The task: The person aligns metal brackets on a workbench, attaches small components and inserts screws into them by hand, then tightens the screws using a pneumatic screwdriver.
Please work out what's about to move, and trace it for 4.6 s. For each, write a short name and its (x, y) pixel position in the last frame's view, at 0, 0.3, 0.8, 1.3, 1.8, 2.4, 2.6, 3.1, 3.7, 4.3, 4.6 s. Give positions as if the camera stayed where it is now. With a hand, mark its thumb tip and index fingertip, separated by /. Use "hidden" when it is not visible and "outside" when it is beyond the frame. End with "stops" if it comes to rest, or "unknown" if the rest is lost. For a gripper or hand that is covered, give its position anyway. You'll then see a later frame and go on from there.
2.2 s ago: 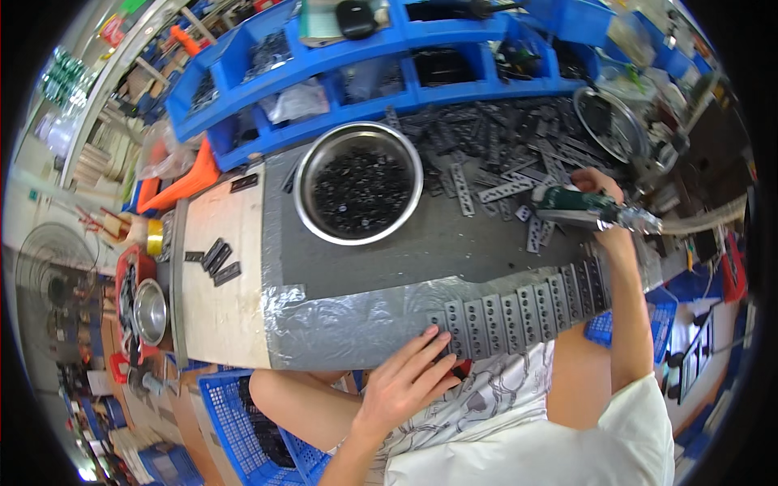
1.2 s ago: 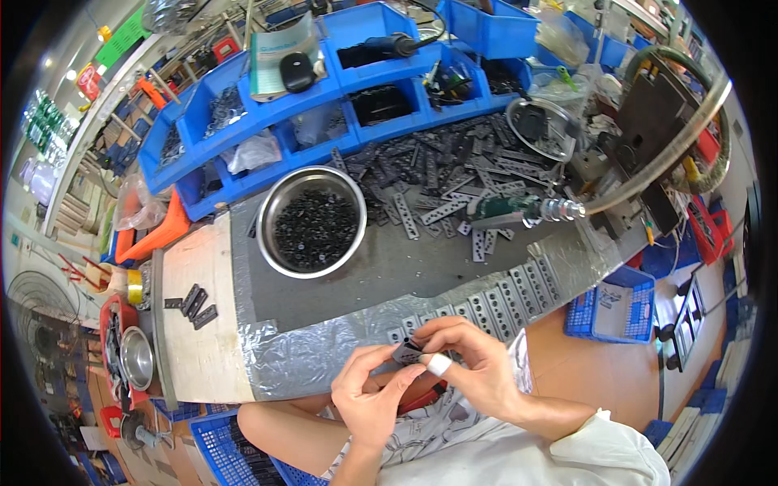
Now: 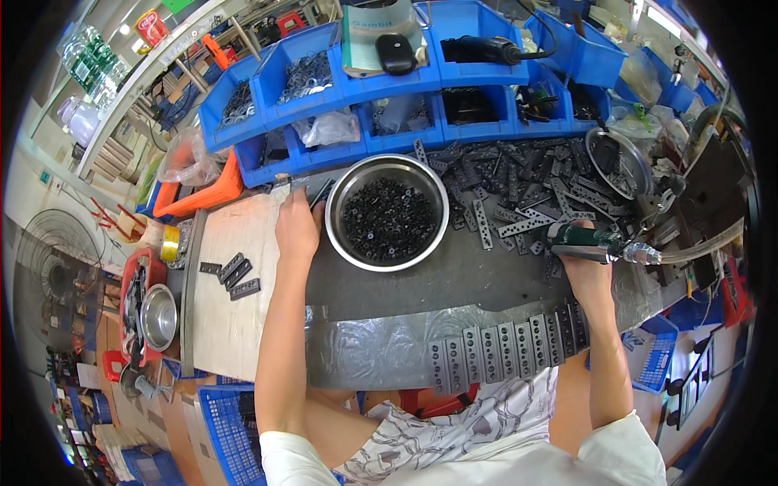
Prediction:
dark perforated metal bracket: (320, 194) (306, 230) (492, 381) (472, 401) (422, 357) (423, 363) stops
dark perforated metal bracket: hidden hidden hidden hidden hidden hidden (257, 208) (388, 308) (473, 397) (405, 355) (405, 362)
left hand: (311, 203)/(305, 195) (304, 235)/(299, 225) (480, 391)/(473, 372) (441, 400)/(434, 390) (420, 404)/(420, 383) (274, 194)/(261, 191) (261, 210)/(250, 216) (373, 317)/(365, 300) (448, 404)/(445, 384) (418, 397)/(414, 379) (287, 321)/(289, 307)
right hand: (563, 246)/(571, 229) (573, 270)/(575, 258) (510, 382)/(516, 368) (491, 396)/(495, 370) (591, 244)/(590, 225) (612, 274)/(614, 267) (615, 278)/(618, 278) (525, 349)/(531, 338) (474, 405)/(469, 382) (580, 253)/(583, 241) (576, 253)/(578, 238)

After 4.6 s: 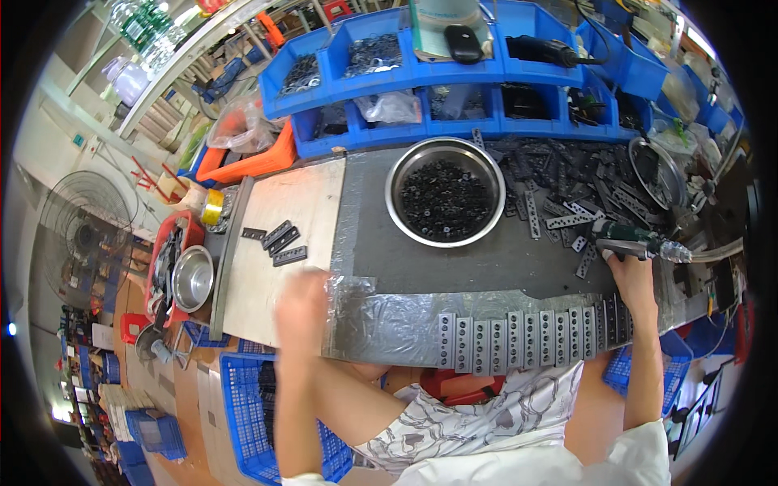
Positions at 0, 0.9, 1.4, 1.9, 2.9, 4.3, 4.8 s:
dark perforated metal bracket: (289, 255) (266, 261) (502, 374) (503, 391) (425, 341) stops
dark perforated metal bracket: (283, 241) (283, 241) (283, 241) (283, 241) (269, 230) (442, 368) (384, 346)
left hand: (323, 294)/(327, 279) (265, 269)/(259, 251) (501, 387)/(495, 365) (484, 396)/(487, 378) (271, 244)/(268, 233) (442, 382)/(431, 360) (377, 382)/(378, 365)
right hand: (607, 251)/(610, 237) (629, 272)/(635, 254) (517, 386)/(524, 371) (501, 403)/(510, 382) (612, 271)/(619, 256) (462, 381)/(466, 368) (580, 275)/(593, 264)

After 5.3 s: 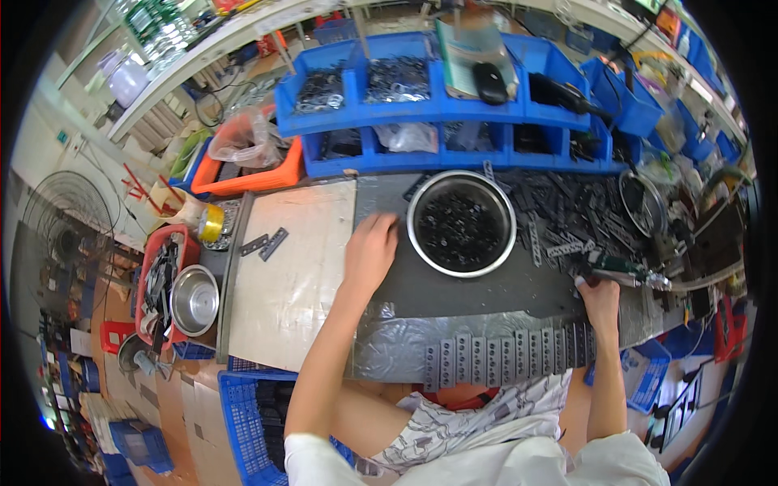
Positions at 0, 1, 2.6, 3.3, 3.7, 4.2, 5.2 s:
dark perforated metal bracket: (416, 187) (478, 370) (415, 364) stops
dark perforated metal bracket: (274, 243) (274, 243) (446, 382) (382, 364) (399, 365) stops
dark perforated metal bracket: (254, 244) (254, 244) (254, 244) (254, 244) (254, 244) (277, 278) (363, 363)
left hand: (395, 233)/(394, 220) (472, 382)/(461, 365) (436, 386)/(424, 370) (375, 397)/(371, 387) (311, 307)/(313, 292) (276, 286)/(265, 271) (364, 396)/(363, 389)
right hand: (578, 279)/(589, 282) (496, 382)/(498, 372) (501, 388)/(506, 375) (564, 294)/(573, 285) (600, 269)/(601, 263) (558, 342)/(560, 336) (531, 256)/(538, 244)

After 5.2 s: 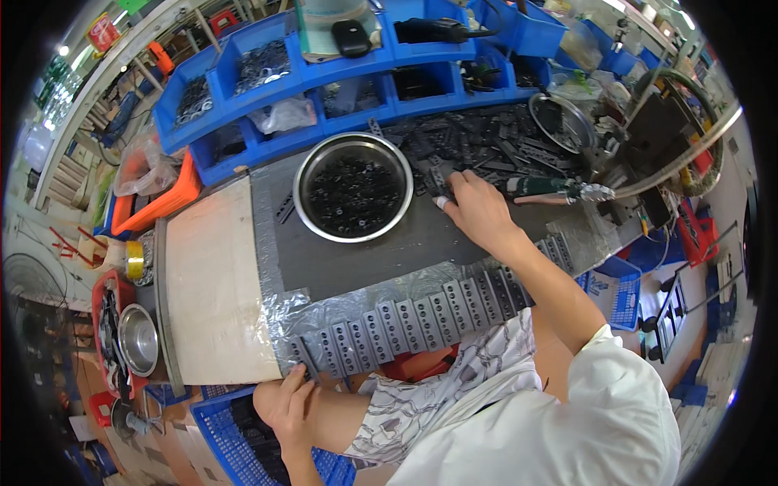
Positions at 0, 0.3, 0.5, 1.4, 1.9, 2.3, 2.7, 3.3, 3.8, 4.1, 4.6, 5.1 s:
dark perforated metal bracket: (286, 208) (286, 208) (283, 207) (363, 380) (353, 409) (291, 357) (300, 350) stops
flat perforated metal strip: (440, 182) (440, 184) (446, 189) (369, 379) (353, 406) (290, 358) (299, 349) hidden hidden hidden hidden hidden
handful of small black components: hidden hidden hidden hidden hidden hidden hidden hidden hidden (335, 183) (426, 303) (487, 383)
left hand: (315, 391)/(309, 384) (300, 344)/(295, 337) (287, 237)/(279, 223) (360, 387)/(343, 374) (352, 416)/(341, 405) (294, 386)/(286, 371) (299, 383)/(299, 370) (287, 371)/(287, 363) (312, 400)/(309, 389) (334, 367)/(338, 351) (408, 348)/(418, 332) (448, 410)/(447, 407)
right hand: (446, 203)/(450, 188) (456, 200)/(461, 183) (462, 201)/(461, 185) (377, 386)/(371, 367) (370, 414)/(356, 395) (366, 435)/(329, 422) (340, 410)/(303, 401) (325, 258)/(328, 234) (317, 208)/(332, 208) (330, 160)/(330, 182) (444, 364)/(440, 368) (482, 374)/(468, 374)

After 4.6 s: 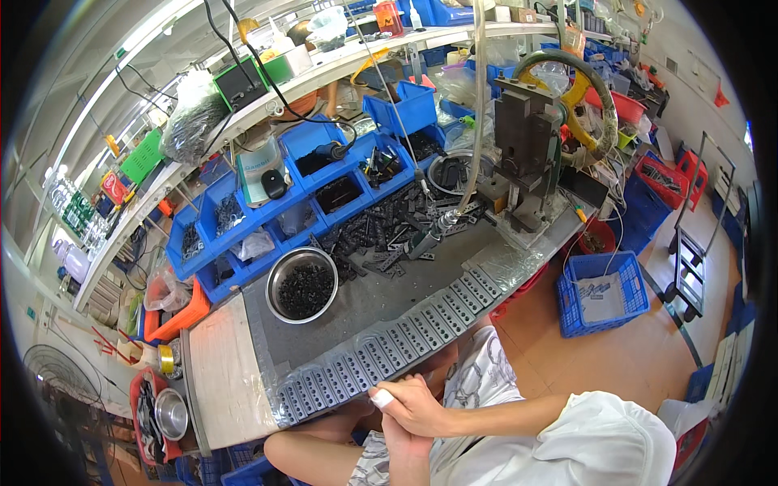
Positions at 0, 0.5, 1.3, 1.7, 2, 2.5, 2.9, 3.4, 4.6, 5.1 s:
handful of small black components: (378, 359) (468, 417) (298, 385) (303, 370) (307, 383) (311, 366) (318, 377) hidden (343, 360) (353, 348)
handful of small black components: hidden (412, 452) (261, 412) (277, 412) (283, 410) (286, 409) (286, 408) hidden (280, 400) (285, 402)
left hand: (371, 396)/(386, 386) (425, 444)/(428, 443) (274, 399)/(272, 402) (294, 402)/(287, 405) (294, 399)/(289, 399) (295, 398)/(290, 397) (298, 397)/(291, 396) (299, 385)/(296, 386) (289, 387)/(299, 392) (304, 390)/(303, 391)
right hand: (370, 391)/(380, 399) (459, 410)/(449, 413) (290, 393)/(296, 390) (292, 378)/(295, 375) (302, 391)/(302, 384) (305, 378)/(302, 373) (316, 384)/(313, 378) (325, 376)/(321, 374) (333, 369)/(329, 365) (342, 358)/(338, 356)

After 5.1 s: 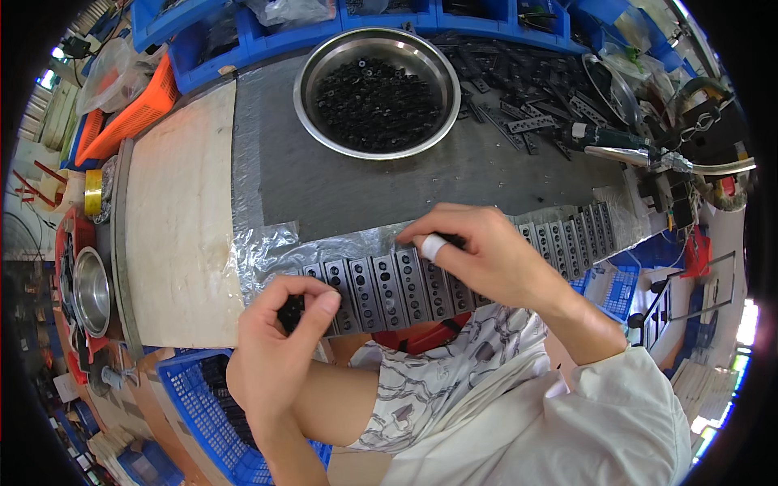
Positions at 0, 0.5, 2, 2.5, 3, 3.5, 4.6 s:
handful of small black components: (451, 241) (461, 266) (523, 253) (538, 240) (570, 232) (569, 244) hidden
handful of small black components: (291, 312) hidden hidden (406, 288) hidden hidden hidden
left hand: (335, 295)/(329, 292) (410, 279)/(399, 264) (444, 272)/(439, 260) (435, 269)/(432, 258) (491, 239)/(489, 257) (513, 253)/(509, 240) (555, 249)/(551, 245)
right hand: (425, 252)/(414, 242) (441, 272)/(430, 260) (505, 250)/(502, 241) (514, 245)/(516, 234) (555, 230)/(545, 220) (551, 241)/(548, 230) (585, 228)/(581, 220)

